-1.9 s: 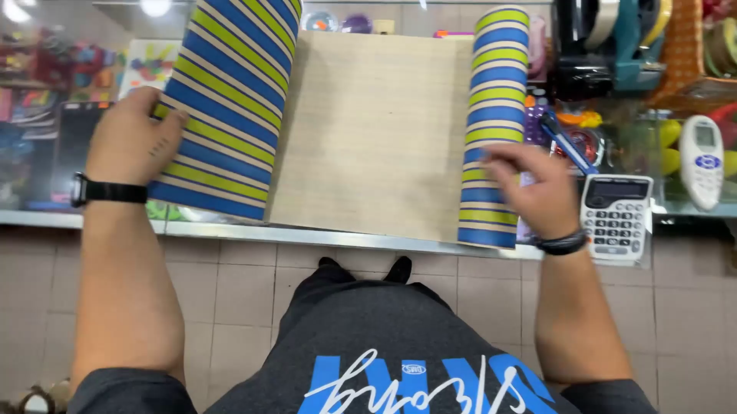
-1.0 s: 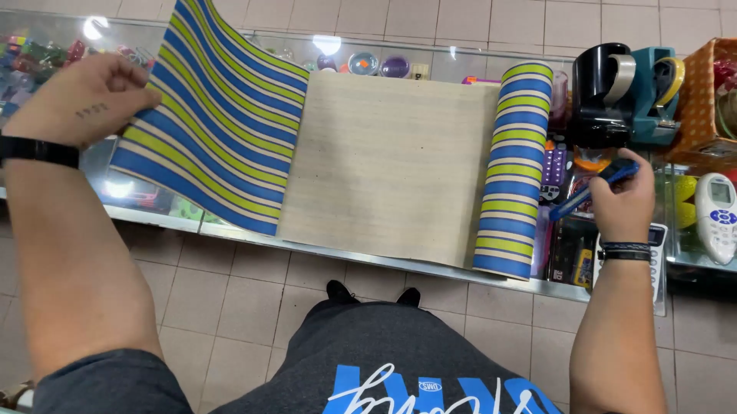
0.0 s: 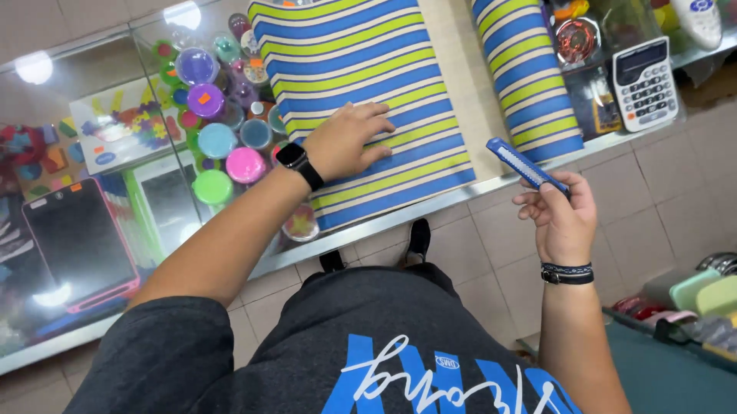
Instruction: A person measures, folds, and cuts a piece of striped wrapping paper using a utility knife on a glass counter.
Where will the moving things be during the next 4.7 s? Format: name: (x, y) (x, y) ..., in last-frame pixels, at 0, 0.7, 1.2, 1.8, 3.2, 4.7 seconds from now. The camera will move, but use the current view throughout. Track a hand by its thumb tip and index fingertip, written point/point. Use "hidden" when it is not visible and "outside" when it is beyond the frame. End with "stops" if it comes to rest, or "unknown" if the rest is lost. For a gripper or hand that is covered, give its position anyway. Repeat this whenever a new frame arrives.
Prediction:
blue and green striped wrapping paper: (415, 98) (389, 119) (398, 111) (406, 105) (382, 134) (382, 134)
blue utility knife: (527, 168) (446, 200) (465, 195) (471, 217) (362, 247) (286, 280)
left hand: (391, 151)/(391, 132) (319, 162)/(319, 122) (375, 217)/(383, 167) (432, 197)/(439, 153) (276, 172)/(279, 136) (333, 218)/(346, 164)
right hand: (545, 187)/(555, 175) (452, 216)/(463, 209) (477, 211)/(483, 196) (480, 236)/(475, 216) (374, 257)/(375, 262) (286, 292)/(304, 269)

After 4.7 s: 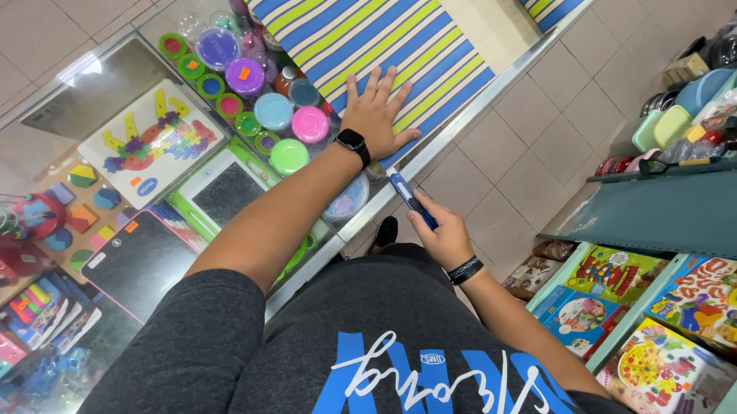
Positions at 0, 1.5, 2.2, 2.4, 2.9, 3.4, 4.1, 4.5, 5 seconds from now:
blue and green striped wrapping paper: (420, 52) (420, 52) (420, 52) (420, 52) (420, 52) (420, 52) (420, 52) (420, 52) outside
blue utility knife: (411, 200) (381, 198) (368, 186) (367, 185) (358, 174) (359, 179) (393, 154) (362, 117) (368, 58)
left hand: (423, 131)/(411, 81) (419, 130)/(410, 81) (382, 120)/(403, 88) (385, 130)/(403, 89) (374, 131)/(399, 91) (374, 126)/(376, 54) (404, 171)/(392, 161) (371, 122)/(378, 147) (372, 65)/(386, 85)
right hand: (411, 215)/(414, 191) (380, 215)/(389, 188) (366, 205)/(375, 179) (364, 199)/(372, 174) (357, 187)/(362, 160) (358, 199)/(364, 181) (395, 182)/(401, 176) (388, 144)/(382, 128) outside

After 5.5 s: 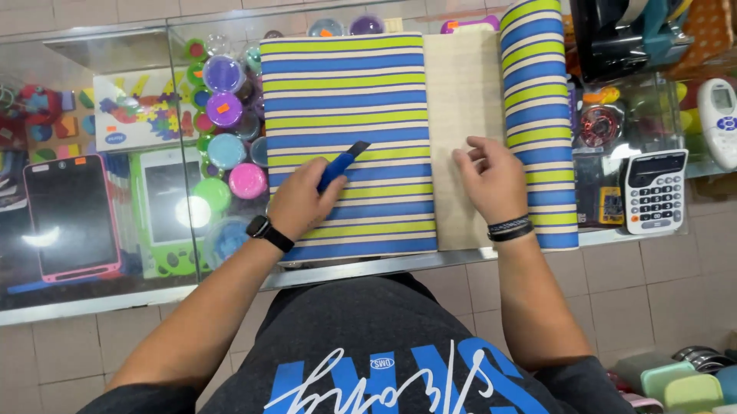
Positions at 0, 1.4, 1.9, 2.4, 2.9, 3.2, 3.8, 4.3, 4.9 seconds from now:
blue and green striped wrapping paper: (424, 140) (245, 157) (176, 168) (108, 192) (58, 213) (58, 213) (105, 213) (93, 200) (106, 179)
blue utility knife: (336, 169) (261, 265) (169, 281) (6, 339) (116, 291) (235, 290) (248, 338) (239, 305) (280, 308)
left hand: (343, 180)/(329, 177) (265, 269)/(256, 292) (169, 286)/(200, 282) outside/(51, 329) (84, 285)/(108, 245) (184, 292)/(212, 277) (101, 253)/(89, 228) (73, 253)/(75, 217) (235, 290)/(248, 261)
right hand: (458, 152)/(471, 140) (239, 73)/(199, 12) (81, 113)/(5, 104) outside (145, 318)/(141, 274) (238, 313)/(236, 297) (260, 355)/(251, 325) (242, 317)/(245, 293) (279, 322)/(287, 303)

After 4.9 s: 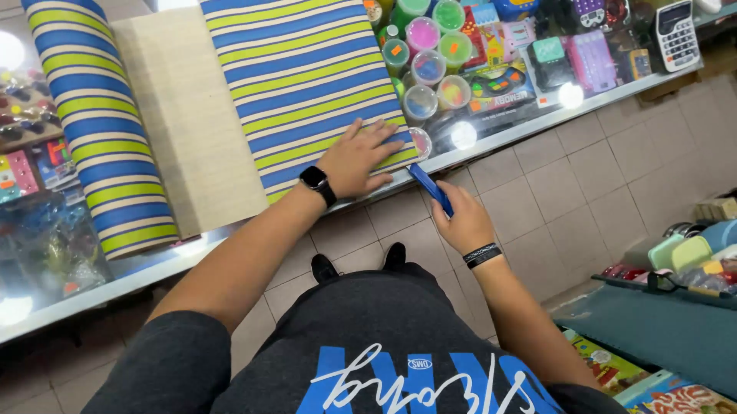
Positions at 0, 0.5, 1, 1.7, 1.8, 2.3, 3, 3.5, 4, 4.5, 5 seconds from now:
blue utility knife: (431, 190) (438, 184) (442, 178) (444, 156) (445, 152) (445, 142) (440, 130) (437, 121) (435, 108) (432, 99) (427, 91)
left hand: (391, 180)/(403, 144) (409, 198)/(416, 146) (407, 198)/(415, 145) (412, 184)/(402, 125) (411, 177)/(404, 130) (422, 143)/(403, 96) (423, 145)/(401, 89) unknown
right hand: (434, 202)/(436, 183) (443, 199)/(445, 179) (451, 190)/(449, 170) (461, 167)/(453, 149) (461, 162)/(452, 144) (460, 149)/(453, 131) (450, 136)/(447, 121) (449, 125)/(443, 109) (448, 110)/(441, 95) (445, 100)/(437, 87) (438, 92)/(431, 79)

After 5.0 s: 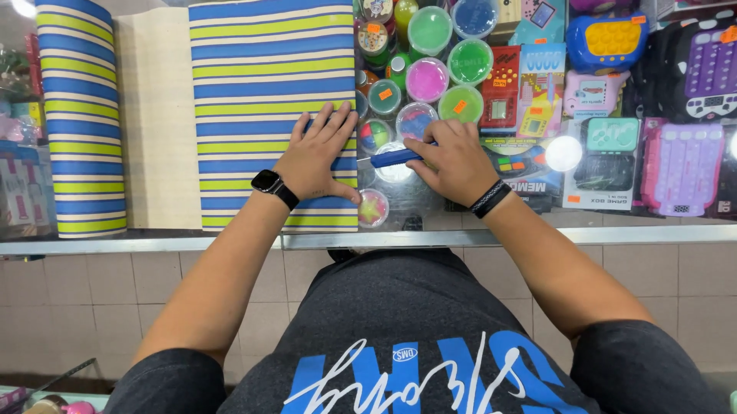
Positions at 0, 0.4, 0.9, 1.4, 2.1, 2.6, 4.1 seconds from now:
blue utility knife: (396, 156) (395, 154) (398, 155) (433, 94) (392, 30) (373, 26) (372, 49)
left hand: (365, 205)/(357, 116) (364, 207)/(356, 116) (366, 199)/(355, 115) (343, 64)/(332, 12) (328, 24)/outside outside (343, 35)/(349, 6)
right hand: (409, 161)/(408, 143) (408, 158)/(407, 140) (411, 161)/(410, 143) (453, 112)/(447, 94) (401, 53)/(405, 24) (390, 35)/(377, 18) (393, 44)/(378, 43)

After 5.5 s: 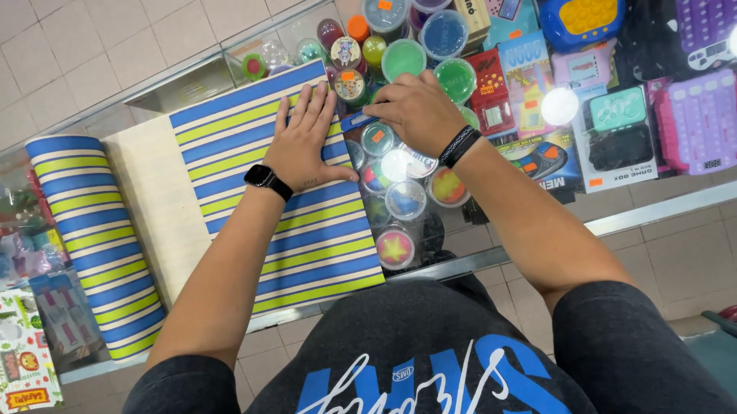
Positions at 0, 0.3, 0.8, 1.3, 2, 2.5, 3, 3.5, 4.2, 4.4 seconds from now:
blue utility knife: (362, 120) (370, 126) (373, 142) (374, 160) (394, 190) (395, 208) (397, 265) stops
left hand: (360, 179)/(335, 93) (359, 190)/(334, 93) (357, 193)/(334, 94) (357, 193)/(335, 95) (358, 192)/(335, 95) (357, 162)/(351, 105) (351, 186)/(351, 192) (305, 177)/(315, 191) (315, 194)/(317, 160) (308, 197)/(309, 147)
right hand: (379, 120)/(366, 110) (391, 129)/(378, 119) (387, 146)/(376, 137) (395, 162)/(379, 154) (419, 191)/(407, 183) (415, 209)/(401, 203) (418, 264)/(407, 259) stops

